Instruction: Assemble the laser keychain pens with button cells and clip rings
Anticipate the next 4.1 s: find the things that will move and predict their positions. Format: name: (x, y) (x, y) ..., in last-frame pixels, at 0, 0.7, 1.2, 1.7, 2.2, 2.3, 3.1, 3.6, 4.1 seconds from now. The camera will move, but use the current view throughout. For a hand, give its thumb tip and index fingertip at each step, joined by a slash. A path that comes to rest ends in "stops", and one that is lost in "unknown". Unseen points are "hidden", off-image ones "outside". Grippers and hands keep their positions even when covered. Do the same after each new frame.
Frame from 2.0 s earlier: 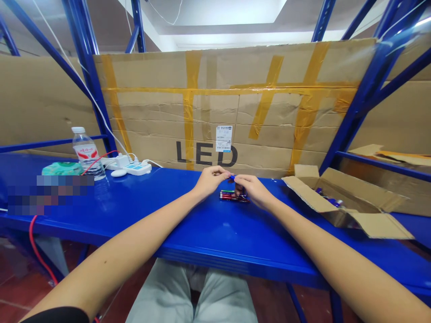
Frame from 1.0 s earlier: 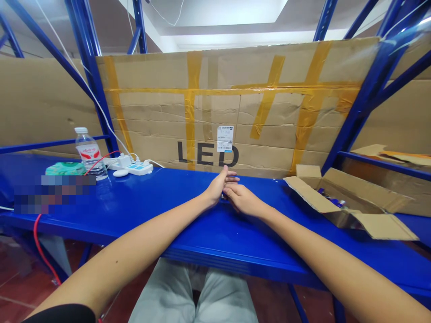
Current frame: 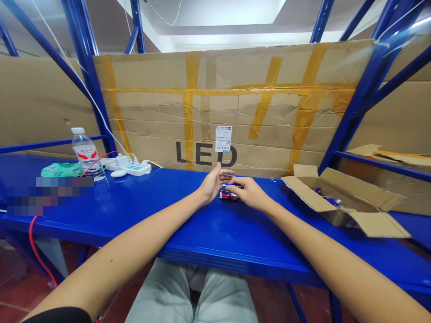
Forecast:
blue laser pen with clip ring: (228, 186) (231, 184) (232, 184) (233, 185) (233, 183) (232, 184) (233, 183) (231, 177) (228, 175)
left hand: (219, 160)/(234, 174) (219, 160)/(234, 174) (220, 160)/(234, 175) (219, 160)/(235, 175) (221, 160)/(235, 175) (221, 161)/(234, 175) (234, 184)/(232, 181) (229, 175)/(226, 175) (228, 175)/(224, 174)
right hand: (226, 188)/(224, 191) (228, 185)/(224, 188) (227, 187)/(224, 188) (228, 186)/(224, 188) (229, 185)/(227, 188) (229, 185)/(228, 189) (236, 187)/(232, 177) unknown

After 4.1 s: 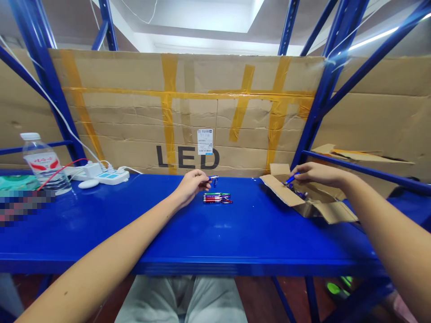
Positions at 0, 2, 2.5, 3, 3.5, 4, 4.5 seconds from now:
small open cardboard box of pens: (307, 195) (307, 195) (307, 195) (306, 193) (281, 193) (276, 196) (276, 198)
blue laser pen with clip ring: (209, 179) (204, 181) (203, 182) (201, 184) (202, 183) (218, 177) (222, 180)
left hand: (209, 178)/(206, 179) (209, 174)/(207, 177) (210, 174)/(207, 178) (208, 176)/(206, 179) (207, 176)/(205, 179) (227, 180)/(220, 183) (234, 185)/(224, 183)

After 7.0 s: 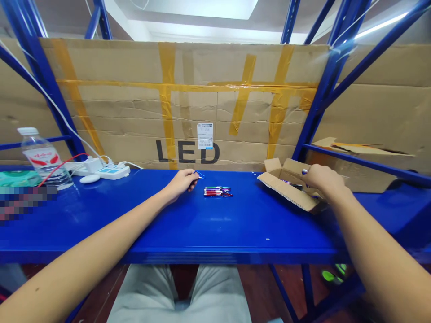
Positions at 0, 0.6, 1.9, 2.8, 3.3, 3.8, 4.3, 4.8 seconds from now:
small open cardboard box of pens: (296, 186) (305, 190) stops
bunch of colored laser pens: (218, 192) (218, 192) (212, 193) (209, 195) (209, 194) (211, 193) stops
blue laser pen with clip ring: (197, 175) (193, 183) (204, 188) hidden hidden hidden hidden hidden
blue laser pen with silver tip: hidden (222, 204) (228, 215) stops
left hand: (200, 175)/(197, 180) (194, 185)/(195, 189) (207, 191)/(207, 187) (210, 191)/(206, 194) (202, 202)/(201, 205) (195, 201)/(197, 202) (194, 198)/(193, 197) (200, 199)/(198, 198)
right hand: (304, 178)/(308, 179) (226, 206)/(228, 203) (207, 194)/(207, 193) (212, 190)/(212, 196) (214, 195)/(213, 199) (216, 192)/(219, 198) (218, 190)/(219, 195) (224, 192)/(223, 196)

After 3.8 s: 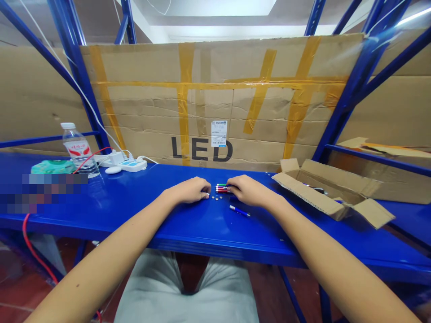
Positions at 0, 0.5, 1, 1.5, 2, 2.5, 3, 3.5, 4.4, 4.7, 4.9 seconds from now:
left hand: (208, 196)/(209, 197) (206, 193)/(205, 191) (212, 193)/(210, 193) (205, 186)/(205, 184) (211, 192)/(214, 193) (212, 192)/(212, 194) (223, 183)/(224, 185) (218, 188)/(219, 190) (217, 197)/(218, 197) (224, 187)/(226, 188) (222, 188)/(226, 189)
right hand: (228, 187)/(232, 194) (230, 185)/(232, 191) (236, 188)/(236, 193) (238, 199)/(238, 200) (235, 192)/(237, 192) (232, 193)/(228, 193) (229, 189)/(227, 189) (232, 190)/(229, 187) (233, 194)/(229, 191) (231, 193)/(228, 191) (231, 191)/(228, 189)

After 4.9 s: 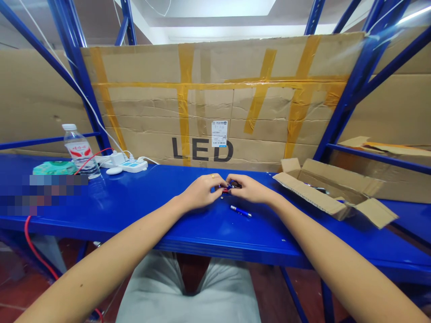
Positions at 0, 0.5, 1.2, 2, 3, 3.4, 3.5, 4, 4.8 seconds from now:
left hand: (223, 188)/(227, 189) (221, 198)/(222, 199) (223, 184)/(226, 185) (220, 178)/(220, 177) (226, 186)/(227, 185) (225, 185)/(225, 183) (225, 186)/(225, 184) (224, 182)/(223, 184) (223, 181)/(224, 185)
right hand: (232, 191)/(229, 190) (235, 192)/(230, 190) (230, 190)/(229, 190) (229, 184)/(224, 176) (231, 184)/(228, 183) (230, 180)/(231, 184) (229, 179)/(231, 183) (225, 181)/(229, 186) (226, 181)/(231, 185)

